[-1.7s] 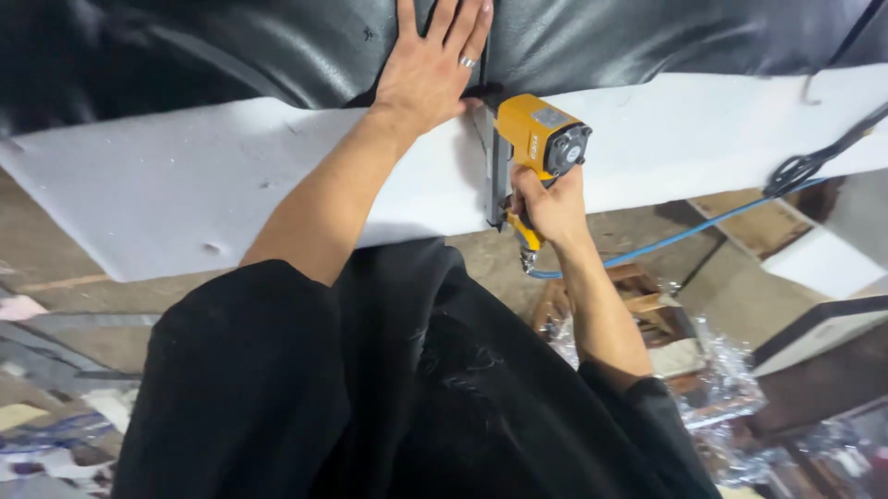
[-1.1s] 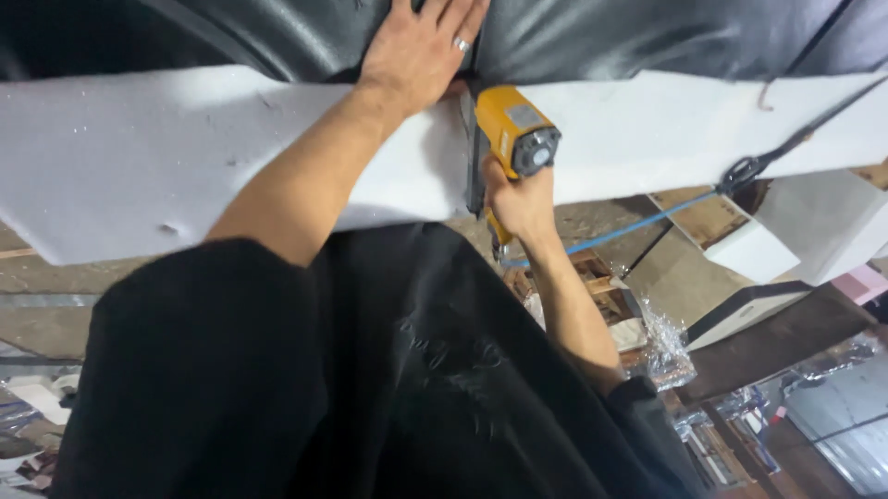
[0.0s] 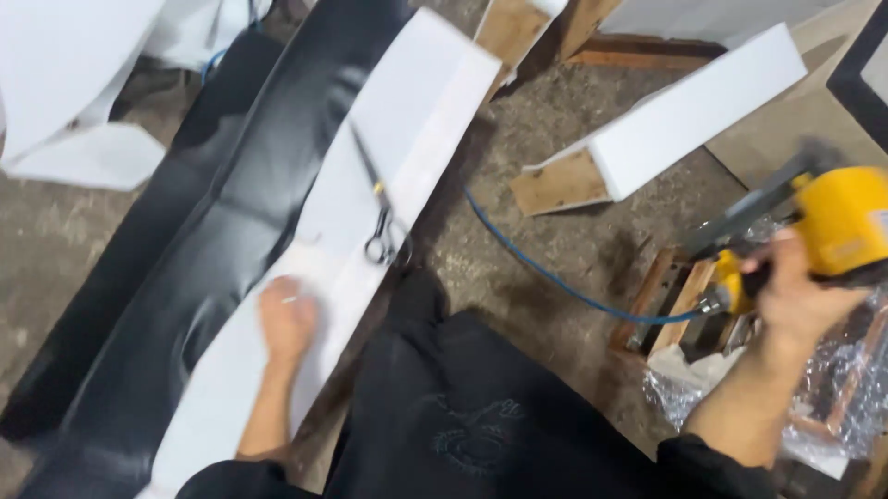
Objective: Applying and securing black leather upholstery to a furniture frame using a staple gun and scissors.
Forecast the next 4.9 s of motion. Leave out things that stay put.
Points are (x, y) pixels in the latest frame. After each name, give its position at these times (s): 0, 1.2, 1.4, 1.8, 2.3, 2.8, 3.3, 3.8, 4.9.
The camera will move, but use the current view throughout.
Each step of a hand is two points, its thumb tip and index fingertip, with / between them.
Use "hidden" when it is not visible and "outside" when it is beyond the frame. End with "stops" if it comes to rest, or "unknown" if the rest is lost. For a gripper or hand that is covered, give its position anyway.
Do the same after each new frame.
yellow pneumatic staple gun: (812, 238) hidden hidden hidden hidden outside outside outside outside
blue air hose: (541, 270) hidden hidden hidden hidden outside (371, 6) (371, 6) outside
left hand: (306, 300)/(292, 284) (472, 136)/(458, 141) (445, 126)/(436, 131) (442, 102)/(434, 105) (462, 106)/(461, 110) (456, 78)/(450, 81) (456, 96)/(446, 100) (478, 93)/(460, 93) (457, 74)/(452, 81)

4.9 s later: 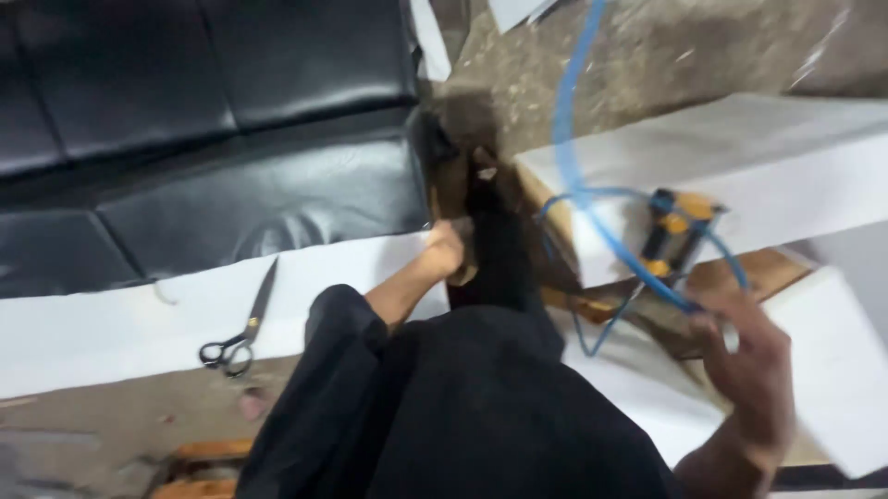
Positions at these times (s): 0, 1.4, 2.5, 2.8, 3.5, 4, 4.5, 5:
yellow pneumatic staple gun: (674, 238) (423, 309) (277, 378) (244, 439) (153, 324) (153, 324) (153, 324) (168, 314)
black tailor's scissors: (250, 327) (290, 342) (280, 339) stops
blue air hose: (572, 180) (93, 406) stops
black leather upholstery cover: (125, 236) (125, 236) (125, 236) (125, 236) (90, 231) (76, 252) (68, 256) (49, 256)
left hand: (466, 256)/(459, 253) (297, 335)/(286, 322) (135, 236)/(104, 198) (140, 241)/(112, 203) (33, 298)/(38, 293) (75, 207)/(87, 191) (122, 284)/(122, 256) (129, 292)/(123, 252)
right hand: (733, 307)/(725, 305) (409, 337)/(437, 324) (268, 395)/(293, 395) (239, 447)/(257, 443) (103, 312)/(129, 317) (121, 295)/(116, 311) (121, 298)/(111, 308) (160, 312)/(191, 310)

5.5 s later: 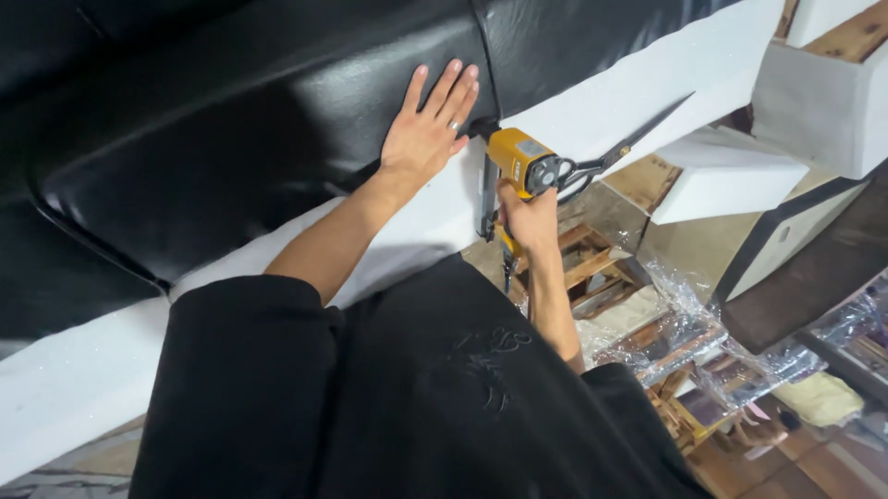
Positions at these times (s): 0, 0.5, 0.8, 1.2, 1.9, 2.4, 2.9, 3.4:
yellow pneumatic staple gun: (516, 173) (494, 179) (473, 172) (491, 161) (503, 126) (503, 126) (511, 118) (492, 190)
black leather upholstery cover: (277, 146) (277, 160) (317, 116) (343, 112) (313, 142) (293, 138) (276, 139) (280, 144)
left hand: (464, 141)/(475, 82) (452, 134)/(474, 77) (446, 137)/(479, 79) (376, 198)/(386, 133) (333, 213)/(330, 204) (392, 93)/(406, 44) (408, 154)/(420, 107) (414, 162)/(421, 103)
right hand: (501, 183)/(501, 185) (485, 197)/(487, 181) (470, 205)/(470, 201) (490, 182)/(489, 174) (359, 152)/(336, 182) (359, 187)/(352, 230) (466, 170)/(486, 157) (479, 202)/(479, 202)

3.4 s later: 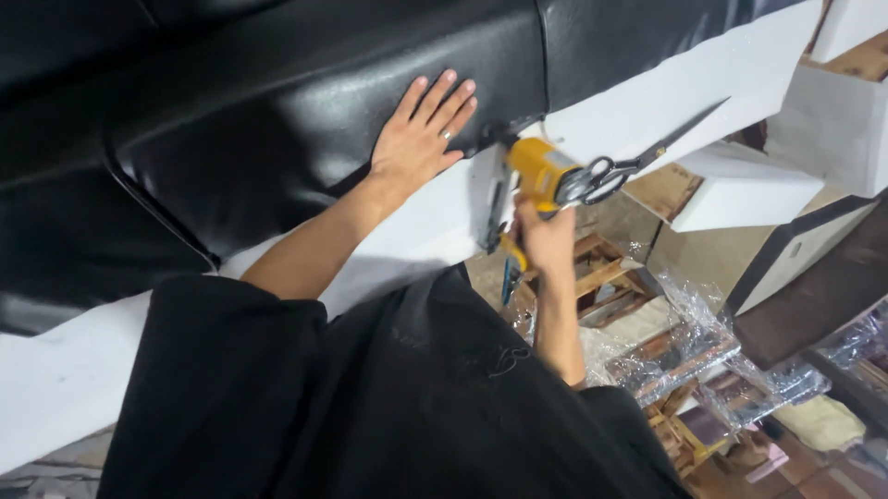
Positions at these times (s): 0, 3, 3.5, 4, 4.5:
yellow pneumatic staple gun: (534, 187) (500, 148) (500, 148) (507, 139) (421, 221)
black leather upholstery cover: (333, 132) (357, 138) (358, 127) (340, 139) (326, 126)
right hand: (523, 197)/(522, 197) (277, 224)/(284, 249) (293, 229)/(294, 249) (487, 172)/(541, 146) (437, 234)/(443, 217)

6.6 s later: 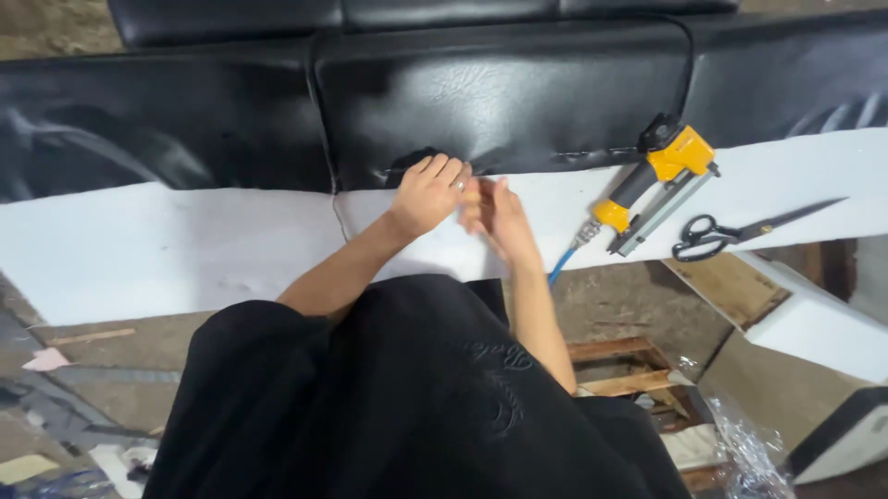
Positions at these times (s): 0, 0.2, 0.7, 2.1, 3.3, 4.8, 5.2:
yellow pneumatic staple gun: (658, 177) (658, 177) (658, 177) (500, 212) (671, 169) (626, 213) (573, 209)
black leather upholstery cover: (499, 111) (513, 108) (508, 114) (487, 101) (508, 110) (485, 112) (482, 108)
left hand: (460, 185)/(466, 166) (467, 122)/(450, 126) (497, 153)/(515, 108) (467, 156)/(496, 117) (512, 178)/(512, 172) (548, 170)/(568, 118) (539, 162)/(562, 112)
right hand: (508, 177)/(480, 192) (485, 160)/(465, 195) (482, 181)/(466, 203) (482, 219)/(485, 227) (549, 163)/(530, 188) (607, 224)/(603, 226) (552, 227)/(551, 235)

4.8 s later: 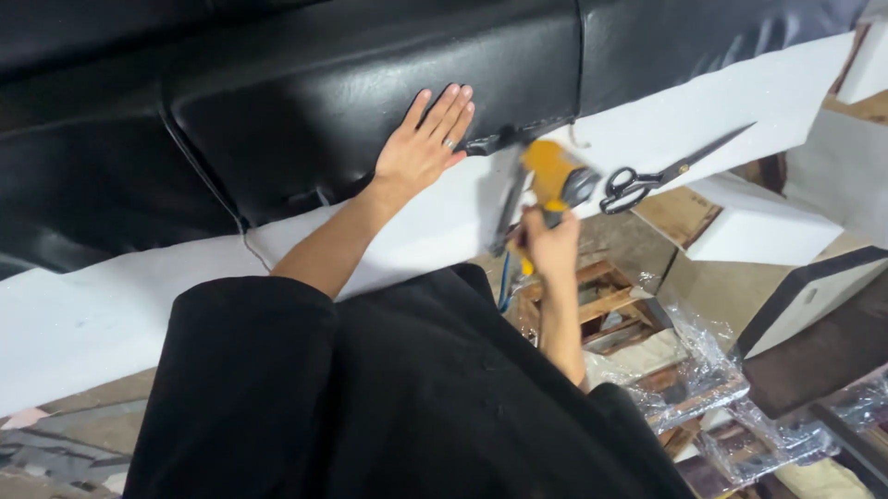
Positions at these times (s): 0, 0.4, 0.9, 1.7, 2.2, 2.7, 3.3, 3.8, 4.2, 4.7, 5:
yellow pneumatic staple gun: (545, 191) (495, 195) (467, 200) (790, 90) (769, 109) (769, 109) (769, 109) (764, 99) (788, 126) (689, 124) (674, 130)
black leather upholstery cover: (382, 111) (378, 107) (372, 97) (414, 120) (421, 118) (436, 98) (387, 112) (388, 107) (398, 96) (447, 93) (463, 71)
left hand: (463, 158)/(469, 103) (453, 151)/(462, 97) (428, 135)/(443, 90) (633, 105)/(645, 72) (639, 100)/(630, 100) outside (648, 88)/(658, 35) (643, 90)/(654, 34) (639, 91)/(652, 40) (630, 107)/(649, 49) (645, 89)/(656, 41)
right hand: (529, 206)/(526, 207) (477, 218)/(478, 226) (463, 231)/(467, 230) (751, 113)/(790, 94) (668, 75)/(631, 95) (631, 104)/(614, 135) (633, 97)/(616, 118) (736, 115)/(795, 93) (765, 144)/(765, 134) (672, 136)/(670, 134) (660, 143)/(661, 140)

